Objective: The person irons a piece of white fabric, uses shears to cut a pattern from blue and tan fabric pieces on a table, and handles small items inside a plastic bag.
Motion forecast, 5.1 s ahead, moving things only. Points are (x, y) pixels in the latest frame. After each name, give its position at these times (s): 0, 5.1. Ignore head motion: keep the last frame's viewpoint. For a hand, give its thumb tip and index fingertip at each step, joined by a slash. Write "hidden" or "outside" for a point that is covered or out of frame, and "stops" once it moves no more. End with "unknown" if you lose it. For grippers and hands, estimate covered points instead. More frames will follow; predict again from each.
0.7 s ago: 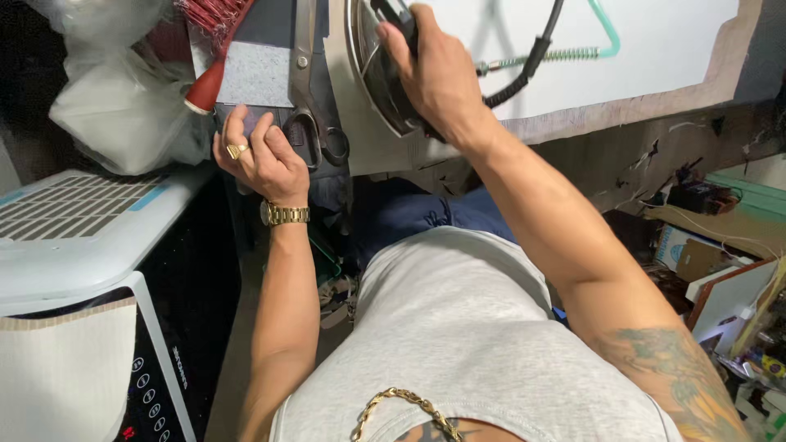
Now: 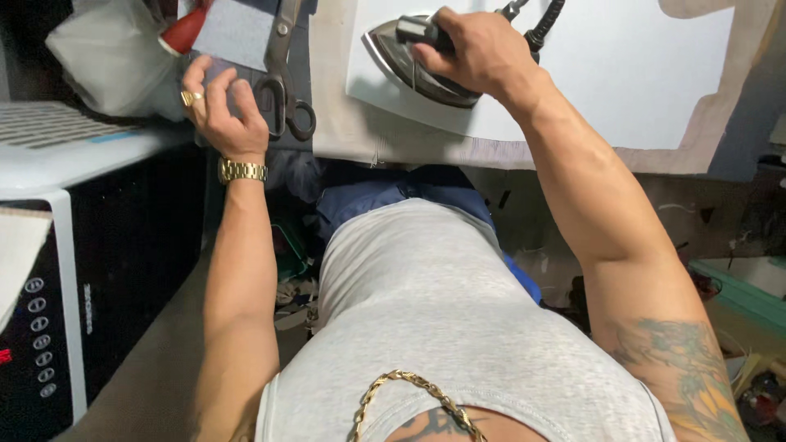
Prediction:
steam iron: (430, 59) (506, 89)
left hand: (236, 83)/(236, 75) (379, 106)/(372, 90)
right hand: (416, 50)/(449, 41) (485, 97)/(507, 79)

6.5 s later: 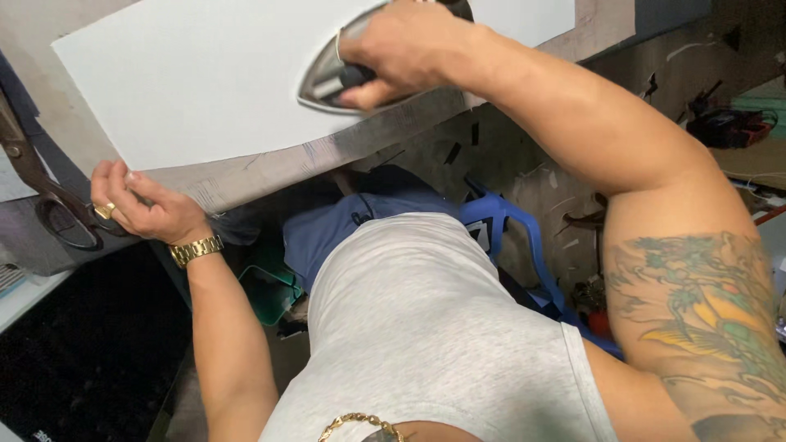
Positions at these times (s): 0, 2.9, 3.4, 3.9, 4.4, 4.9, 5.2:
steam iron: (375, 59) hidden outside (499, 5) (238, 60) (102, 59) (163, 163)
left hand: (128, 182)/(124, 164) (260, 126)/(245, 109) (243, 140)/(229, 122) (227, 129)/(212, 117) (38, 151)/outside outside outside

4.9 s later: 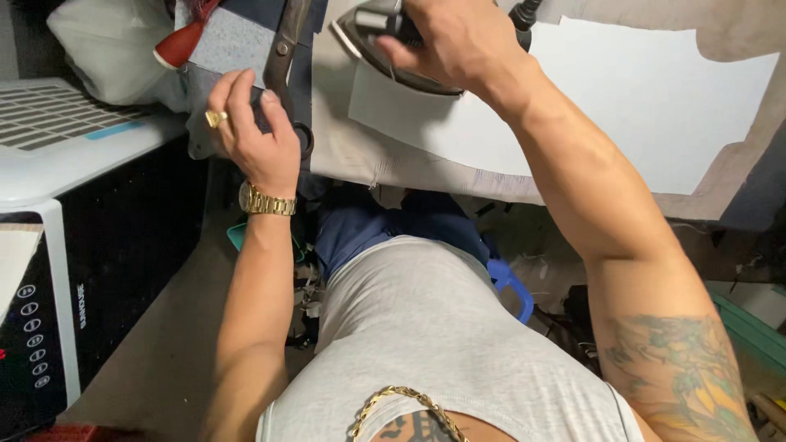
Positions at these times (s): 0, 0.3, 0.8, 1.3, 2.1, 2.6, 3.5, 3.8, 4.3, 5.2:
steam iron: (418, 43) (397, 140) (555, 98) (670, 125) (666, 142) stops
large tailor's shears: (281, 59) (281, 59) (281, 59) (281, 59) (465, 136) (484, 218) (459, 178) (459, 178) (464, 138) (453, 140)
long white-backed blue fabric panel: (565, 104) (565, 104) (565, 104) (568, 107) (545, 138) (545, 138) (545, 138) (545, 138) (545, 138) (555, 113)
left hand: (261, 94)/(253, 75) (247, 118)/(234, 102) (366, 94)/(355, 77) (427, 83)/(419, 66) (473, 119)/(468, 106) (421, 99)/(422, 57) (421, 99)/(423, 59) (420, 99)/(423, 58) (420, 97)/(425, 58) (379, 77)/(383, 39)
right hand: (381, 62)/(416, 39) (360, 172)/(378, 142) (547, 76)/(575, 83) (676, 103)/(702, 97) (458, 203)/(458, 175) (483, 258)/(483, 271) (444, 215)/(441, 225) (446, 216)/(444, 223) (444, 176)/(443, 188) (445, 179)/(439, 194)

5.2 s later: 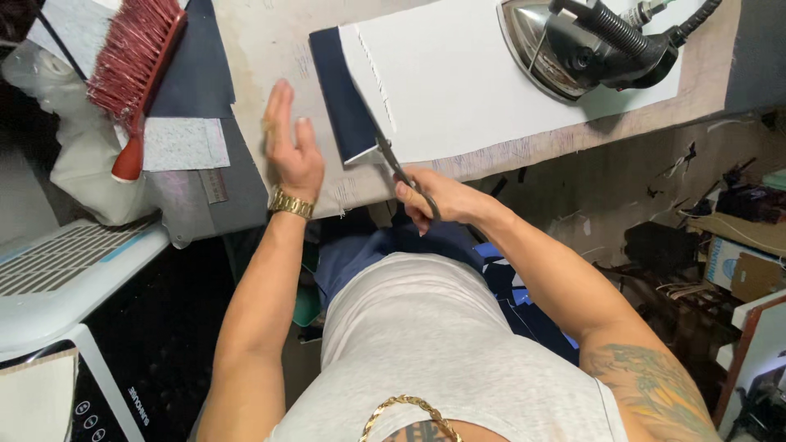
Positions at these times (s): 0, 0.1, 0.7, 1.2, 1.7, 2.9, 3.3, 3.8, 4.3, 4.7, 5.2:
steam iron: (580, 49) (580, 49) (580, 49) (580, 49) (571, 51) (318, 63) (306, 63) (310, 63) (316, 69) stops
large tailor's shears: (384, 147) (367, 162) (470, 104) (362, 165) (254, 166) (210, 186) (209, 187) (208, 186) (216, 156) (208, 152) (208, 152)
cream-backed tan fabric piece: (34, 399) (34, 399) (34, 399) (34, 399) (34, 399) (34, 399) (34, 399) (34, 399) (34, 399) (34, 399) outside
thin white fabric trimming: (376, 76) (376, 76) (377, 108) hidden hidden hidden hidden hidden hidden hidden hidden
left hand: (299, 120)/(285, 88) (256, 124)/(234, 95) (372, 112)/(359, 126) (372, 167)/(357, 144) (272, 170)/(251, 163) (226, 178)/(211, 188) (225, 178)/(208, 187) (223, 177)/(209, 186) (236, 161)/(213, 166) (190, 190)/(168, 189) outside
right hand: (390, 185)/(398, 200) (385, 195)/(394, 211) (465, 160)/(479, 159) (414, 223)/(395, 188) (553, 34)/(585, 35) (280, 76)/(323, 44) (268, 77)/(309, 41) (269, 96)/(281, 29) (310, 199)/(308, 195) (318, 221)/(317, 215) (276, 262)/(276, 253)

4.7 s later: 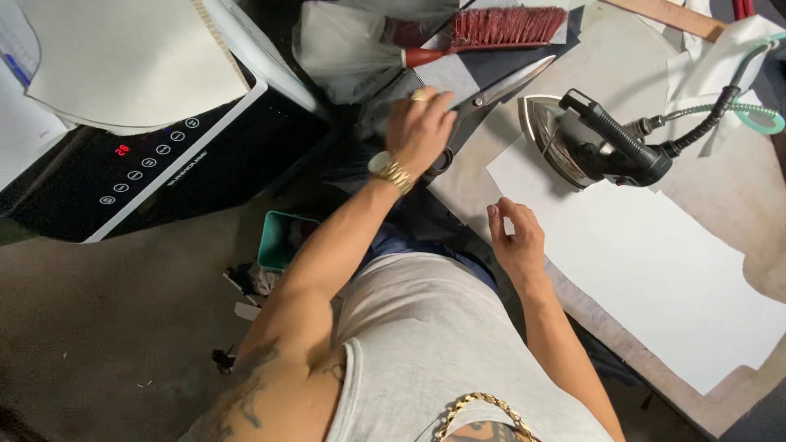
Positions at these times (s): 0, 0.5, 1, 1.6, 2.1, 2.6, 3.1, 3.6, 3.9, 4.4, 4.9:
large tailor's shears: (476, 102) (476, 102) (476, 102) (476, 102) (476, 102) (476, 102) (476, 102) (476, 102) (487, 108) (469, 135) outside
tan striped fabric piece: hidden hidden hidden hidden (131, 129) (492, 202) (705, 345) (763, 369) (685, 366) (784, 388) (764, 376)
cream-backed tan fabric piece: (135, 61) (142, 66) (135, 66) (128, 44) (106, 49) (338, 91) outside outside stops
left hand: (448, 110)/(444, 95) (168, 118)/(169, 126) (146, 104)/(151, 102) (100, 45)/(33, 49) outside (289, 73)/(309, 24) outside (717, 273)/(720, 262) (474, 122)/(460, 112) (460, 157)/(455, 142) outside/(780, 350)
right hand: (490, 210)/(494, 207) (436, 200)/(440, 196) (440, 212)/(438, 213) (205, 24)/(218, 39) (204, 50)/(227, 76) (533, 221)/(521, 226) outside outside (782, 386)/(766, 387) (741, 342)/(745, 343) (734, 411)/(745, 393)

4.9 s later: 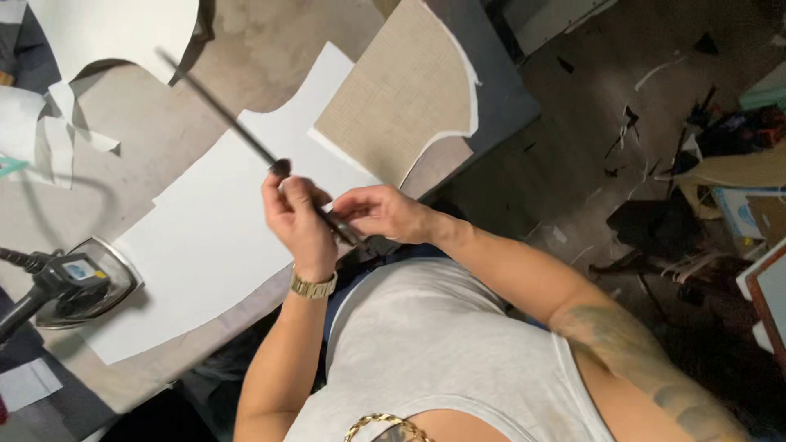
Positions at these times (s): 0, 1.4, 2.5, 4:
large tailor's shears: (282, 169) (571, 141) (507, 144) (496, 114)
left hand: (292, 178)/(287, 166) (442, 147)/(442, 148) (482, 94)/(487, 92) (479, 95)/(483, 92)
right hand: (351, 225)/(331, 211) (594, 156)/(608, 184) (520, 177)/(512, 184) (498, 146)/(500, 155)

